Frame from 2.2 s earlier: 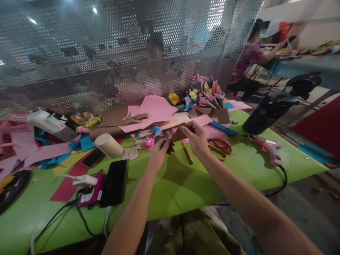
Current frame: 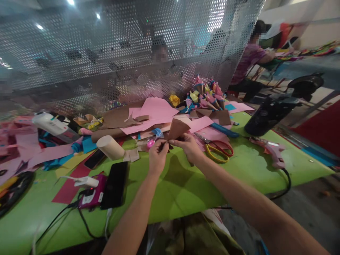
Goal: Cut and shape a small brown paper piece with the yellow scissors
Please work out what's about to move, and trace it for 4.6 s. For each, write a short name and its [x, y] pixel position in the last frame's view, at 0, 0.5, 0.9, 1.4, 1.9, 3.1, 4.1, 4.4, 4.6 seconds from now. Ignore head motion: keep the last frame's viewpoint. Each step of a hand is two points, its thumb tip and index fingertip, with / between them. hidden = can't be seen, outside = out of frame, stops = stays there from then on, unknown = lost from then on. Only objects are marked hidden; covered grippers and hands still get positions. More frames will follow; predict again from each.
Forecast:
small brown paper piece: [176, 130] [176, 131] [172, 134] [175, 142] [176, 136] [169, 140] stops
scissors with yellow and red handles: [214, 147] [214, 147] [214, 147] [214, 147] [214, 147] [214, 147] [204, 157] [186, 164] [180, 166]
right hand: [168, 143]/[170, 140] [176, 133]/[178, 131] [176, 133]/[177, 135] [172, 140]/[175, 137] [179, 132]/[182, 131] [180, 129]/[183, 132] [206, 157]/[203, 149] [192, 162]/[187, 152] [189, 166]/[187, 155]

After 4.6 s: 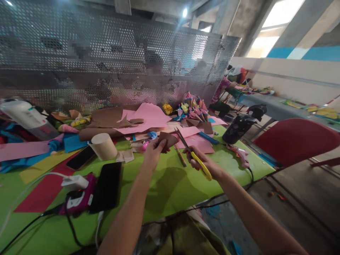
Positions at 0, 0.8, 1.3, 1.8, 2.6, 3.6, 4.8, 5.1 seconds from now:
small brown paper piece: [168, 140] [170, 141] [170, 141] [170, 142] [170, 142] [170, 142] [173, 144] [175, 147]
scissors with yellow and red handles: [192, 153] [192, 157] [192, 157] [192, 158] [192, 158] [192, 157] [195, 158] [196, 159]
left hand: [168, 140]/[167, 144] [169, 141]/[168, 145] [169, 142]/[168, 146] [170, 142]/[169, 145] [170, 141]/[169, 146] [169, 142]/[168, 148] [173, 145]/[169, 151] [175, 147]/[171, 154]
right hand: [188, 161]/[184, 155] [188, 163]/[185, 160] [188, 163]/[186, 161] [187, 163]/[185, 161] [187, 163]/[185, 160] [185, 163]/[186, 160] [189, 165]/[189, 161] [193, 168]/[190, 162]

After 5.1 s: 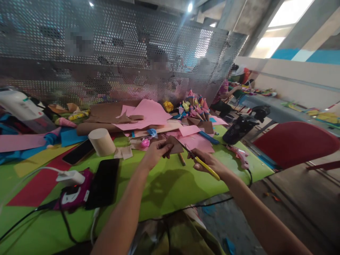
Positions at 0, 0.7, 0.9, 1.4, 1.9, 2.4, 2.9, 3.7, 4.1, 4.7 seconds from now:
small brown paper piece: [174, 145] [176, 148] [176, 148] [176, 149] [176, 151] [177, 151] [176, 148] [176, 147] [174, 146] [172, 143]
left hand: [174, 146]/[170, 152] [177, 148]/[174, 152] [177, 149]/[173, 153] [177, 149]/[173, 154] [178, 151]/[174, 155] [179, 151]/[174, 156] [176, 147]/[174, 152] [176, 147]/[173, 152] [175, 145]/[172, 149] [173, 143]/[170, 149]

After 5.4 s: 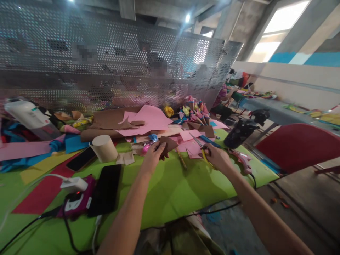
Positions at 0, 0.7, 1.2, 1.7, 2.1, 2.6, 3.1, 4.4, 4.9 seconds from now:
small brown paper piece: [168, 145] [162, 140] [166, 140] [159, 141] [160, 141] [160, 142] [161, 142] [163, 141] [163, 142]
scissors with yellow and red handles: [204, 152] [209, 151] [209, 151] [209, 151] [209, 151] [205, 148] [210, 149] [185, 155] [185, 154]
left hand: [167, 142]/[168, 147] [159, 140]/[162, 137] [165, 144]/[161, 136] [157, 141]/[157, 138] [156, 140]/[155, 142] [158, 139]/[157, 142] [157, 139]/[158, 142] [159, 139]/[160, 140] [159, 140]/[160, 140]
right hand: [201, 153]/[201, 148] [164, 136]/[163, 133] [170, 144]/[166, 131] [166, 144]/[164, 133] [166, 139]/[169, 145] [201, 149]/[199, 146] [210, 151]/[208, 142] [180, 159]/[177, 156] [180, 159]/[178, 157]

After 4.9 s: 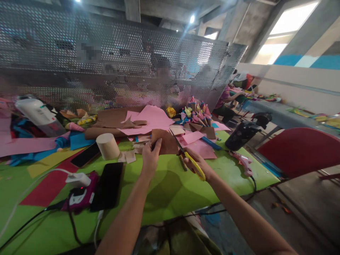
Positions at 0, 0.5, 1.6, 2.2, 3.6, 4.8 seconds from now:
scissors with yellow and red handles: [186, 154] [187, 155] [189, 155] [191, 157] [218, 154] [218, 154]
left hand: [161, 140]/[162, 140] [161, 140]/[162, 141] [163, 140]/[163, 141] [164, 140]/[164, 141] [164, 145]/[162, 147] [169, 150]/[164, 144]
right hand: [181, 159]/[179, 157] [180, 159]/[179, 157] [182, 161]/[181, 158] [184, 162]/[183, 159] [178, 148]/[169, 137] [168, 152]/[167, 151]

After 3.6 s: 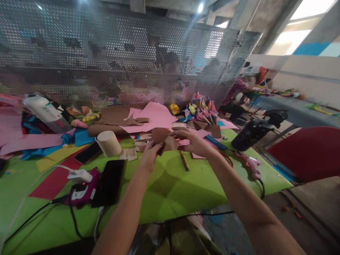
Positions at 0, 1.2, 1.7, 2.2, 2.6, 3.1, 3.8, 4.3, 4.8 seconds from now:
small brown paper piece: [164, 139] [167, 141] [166, 141] [171, 140] [171, 142] [170, 142] [173, 140] stops
left hand: [165, 143]/[162, 146] [170, 149]/[166, 142] [169, 144]/[167, 142] [172, 145]/[170, 151] [169, 148]/[171, 141] [169, 148]/[165, 141] [166, 144]/[167, 139] [164, 142]/[163, 142] [166, 144]/[162, 145]
right hand: [179, 147]/[170, 136] [168, 151]/[168, 150] [169, 144]/[171, 146] [172, 141]/[173, 142] [171, 141]/[171, 144] [173, 138]/[172, 146] [175, 136]/[173, 141] [180, 133]/[178, 137] [177, 134]/[177, 139]

